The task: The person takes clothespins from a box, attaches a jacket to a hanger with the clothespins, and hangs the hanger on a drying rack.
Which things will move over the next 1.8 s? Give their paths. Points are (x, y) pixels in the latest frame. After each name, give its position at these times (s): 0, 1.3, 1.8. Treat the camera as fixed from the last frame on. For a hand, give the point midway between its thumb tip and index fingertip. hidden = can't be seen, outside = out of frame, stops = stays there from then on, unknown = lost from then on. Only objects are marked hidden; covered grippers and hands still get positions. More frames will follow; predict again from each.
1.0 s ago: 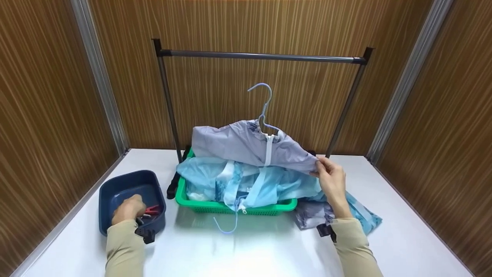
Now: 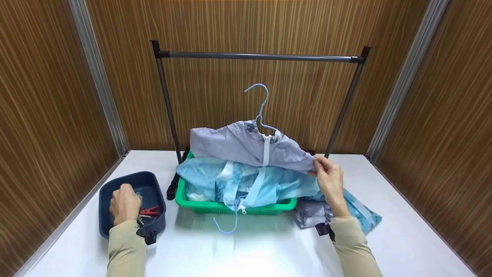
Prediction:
light blue clothespin: (138, 194) (208, 152) (227, 146)
left hand: (139, 197) (216, 151) (233, 145)

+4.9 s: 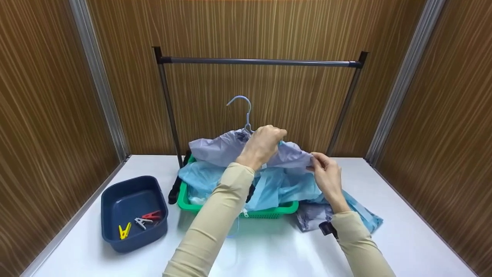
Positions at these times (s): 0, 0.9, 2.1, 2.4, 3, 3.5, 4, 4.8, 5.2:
lavender jacket: (281, 157) (278, 156) (252, 153) stops
light blue clothespin: (281, 143) (284, 136) stops
left hand: (280, 139) (278, 130) (231, 151) (222, 156) (202, 162) (179, 165) (162, 188) (162, 206) (163, 205)

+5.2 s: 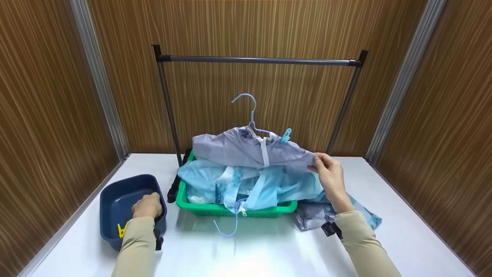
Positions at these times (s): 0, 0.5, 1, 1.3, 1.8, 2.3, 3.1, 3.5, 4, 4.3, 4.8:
periwinkle clothes hanger: (252, 122) (251, 121) (253, 121) (255, 119) (260, 118) stops
light blue clothespin: (286, 136) (285, 136) (288, 136) (290, 135) (294, 133) stops
red clothespin: hidden hidden hidden hidden hidden hidden (173, 151) (185, 152) (194, 146) (201, 141) (207, 133)
left hand: (163, 204) (159, 201) (154, 196) (152, 193) (153, 181) (157, 164) (182, 150) (190, 149) (198, 140) (203, 135) (210, 129)

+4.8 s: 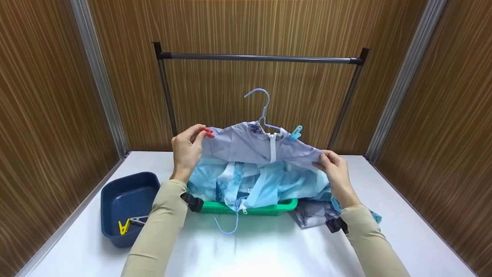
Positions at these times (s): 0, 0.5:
red clothespin: (208, 133) (217, 126)
left hand: (211, 128) (219, 120)

